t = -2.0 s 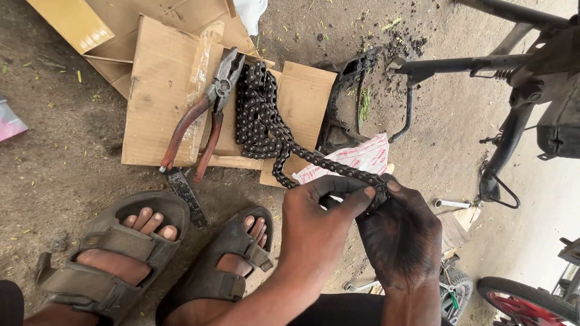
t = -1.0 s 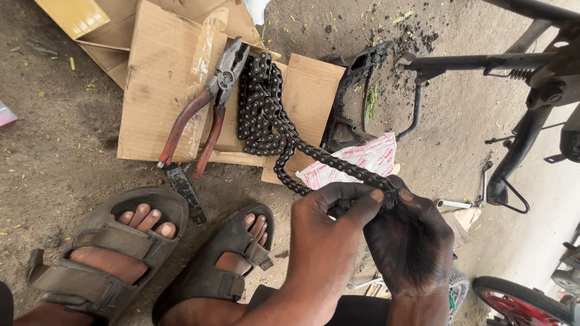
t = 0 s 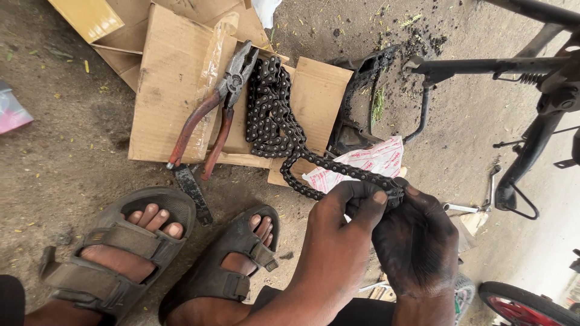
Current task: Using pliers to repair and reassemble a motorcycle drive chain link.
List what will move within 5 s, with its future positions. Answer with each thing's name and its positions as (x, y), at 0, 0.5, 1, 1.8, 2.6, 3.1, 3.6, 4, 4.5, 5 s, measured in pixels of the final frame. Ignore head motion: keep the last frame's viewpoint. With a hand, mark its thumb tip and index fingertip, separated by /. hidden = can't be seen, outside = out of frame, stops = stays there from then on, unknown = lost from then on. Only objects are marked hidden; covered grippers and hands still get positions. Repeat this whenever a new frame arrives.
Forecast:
black motorcycle drive chain: (290, 132) (301, 137) (313, 140) (286, 118) (291, 113) (290, 115) (290, 106) (298, 98) (301, 97) (293, 85)
left hand: (381, 197)/(387, 204) (245, 140)/(236, 113) (232, 129)/(229, 122) (376, 169)/(365, 171) (378, 176)/(363, 176) (371, 178)/(366, 171) (374, 174)/(357, 182) (374, 175)/(346, 182) (368, 175)/(356, 172) (375, 189)/(394, 146)
right hand: (418, 188)/(391, 178) (426, 167)/(408, 163) (433, 168)/(417, 163) (397, 172)/(384, 163) (388, 176)/(375, 163) (394, 171)/(379, 166) (388, 182)/(378, 161) (374, 179)/(364, 165) (388, 171)/(373, 156) (389, 167)/(378, 152)

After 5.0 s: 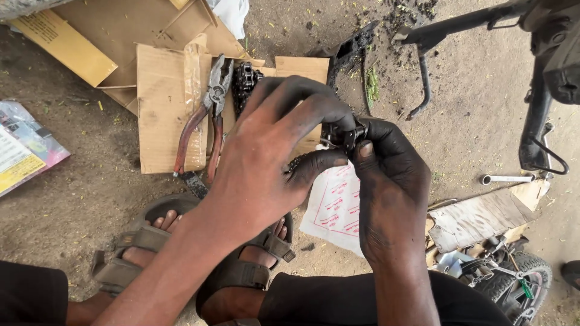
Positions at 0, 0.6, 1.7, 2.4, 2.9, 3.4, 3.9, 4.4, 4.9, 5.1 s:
black motorcycle drive chain: (247, 83) (250, 85) (249, 88) (248, 87) (252, 96) (254, 111) (259, 109) (266, 100) (260, 101) (258, 99)
left hand: (342, 165)/(342, 121) (341, 174)/(346, 118) (344, 178)/(347, 133) (341, 161)/(339, 124) (337, 153)/(336, 115) (338, 162)/(334, 135) (342, 162)/(345, 152) (338, 152)/(340, 144) (344, 160)/(339, 139) (346, 161)/(342, 137)
right hand: (358, 142)/(347, 129) (351, 148)/(342, 132) (351, 150)/(339, 132) (359, 148)/(351, 137) (346, 177)/(353, 129) (347, 179)/(358, 130) (346, 191)/(353, 137) (351, 179)/(361, 141) (364, 167)/(374, 143) (363, 172)/(374, 142)

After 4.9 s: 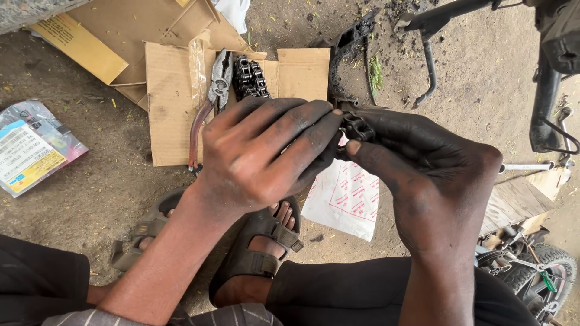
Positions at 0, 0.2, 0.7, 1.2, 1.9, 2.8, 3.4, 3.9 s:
black motorcycle drive chain: (251, 85) (248, 83) (241, 82) (236, 80) (239, 89) (237, 104) (233, 104) (232, 103)
left hand: (339, 141)/(332, 120) (341, 141)/(334, 117) (331, 144)/(322, 128) (327, 144)/(324, 123) (339, 174)/(337, 127) (330, 148)/(331, 126) (337, 148)/(324, 124) (334, 152)/(325, 122)
right hand: (359, 147)/(368, 122) (358, 152)/(368, 121) (355, 159)/(368, 123) (351, 167)/(367, 124) (349, 170)/(367, 127) (358, 163)/(367, 128) (372, 168)/(384, 131) (359, 170)/(372, 132)

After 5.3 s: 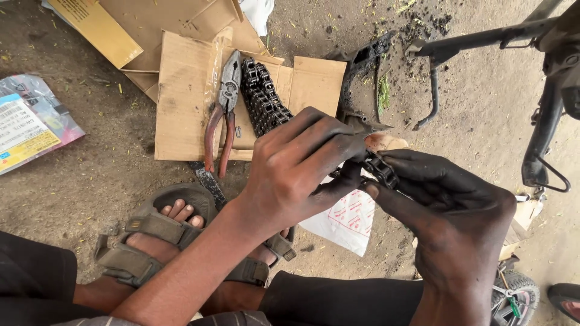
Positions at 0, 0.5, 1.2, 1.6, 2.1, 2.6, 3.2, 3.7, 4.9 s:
black motorcycle drive chain: (271, 115) (274, 104) (272, 106) (271, 98) (282, 81) (311, 88) (315, 94) (320, 115) (312, 109)
left hand: (365, 173)/(357, 146) (362, 145)/(357, 137) (350, 167)/(360, 126) (344, 148)/(370, 120) (354, 142)/(365, 115) (374, 164)/(385, 140) (376, 186)/(373, 144) (365, 186)/(361, 154) (362, 180)/(365, 155)
right hand: (379, 188)/(396, 157) (372, 183)/(392, 152) (377, 191)/(395, 160) (374, 199)/(399, 167) (384, 163)/(371, 150) (383, 154)/(380, 141) (375, 150)/(368, 146) (366, 155)/(362, 162) (379, 151)/(374, 159)

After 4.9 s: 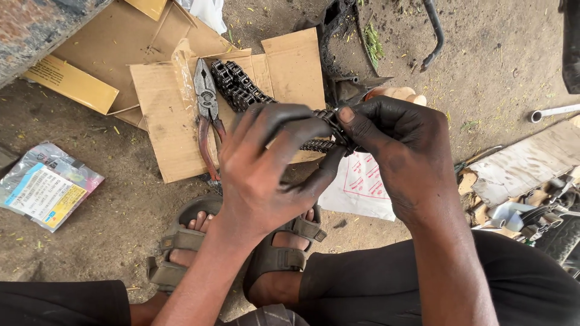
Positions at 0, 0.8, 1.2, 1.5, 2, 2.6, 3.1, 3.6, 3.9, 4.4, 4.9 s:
black motorcycle drive chain: (254, 98) (256, 118) (253, 117) (253, 118) (247, 115) (242, 114) (248, 106) (252, 107) (240, 75) (240, 73) (234, 80)
left hand: (331, 155)/(320, 130) (325, 157)/(315, 150) (323, 155)/(312, 148) (319, 156)/(312, 146) (324, 145)/(304, 122) (323, 149)/(309, 150) (330, 156)/(317, 155) (332, 162)/(319, 152) (334, 158)/(317, 119) (342, 167)/(321, 125) (337, 165)/(315, 132)
right hand: (344, 117)/(343, 127) (329, 138)/(326, 134) (329, 132)/(322, 130) (326, 126)/(322, 133) (341, 112)/(335, 109) (334, 121)/(330, 115) (330, 130)/(326, 119) (337, 134)/(333, 124) (344, 134)/(338, 122) (339, 134)/(329, 127) (337, 138)/(328, 134)

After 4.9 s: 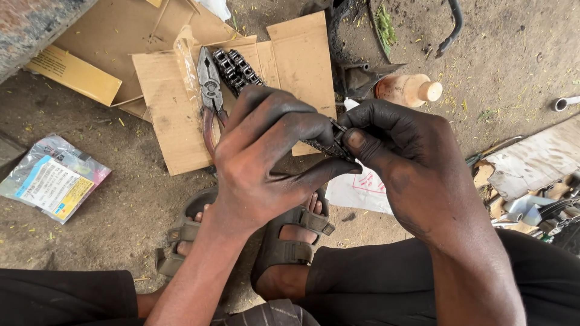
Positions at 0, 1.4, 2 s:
black motorcycle drive chain: (242, 77) (297, 109) (289, 94)
left hand: (350, 168)/(326, 133) (329, 155)/(313, 117) (354, 159)/(340, 145)
right hand: (350, 138)/(341, 134) (349, 110)/(343, 110) (563, 248)/outside

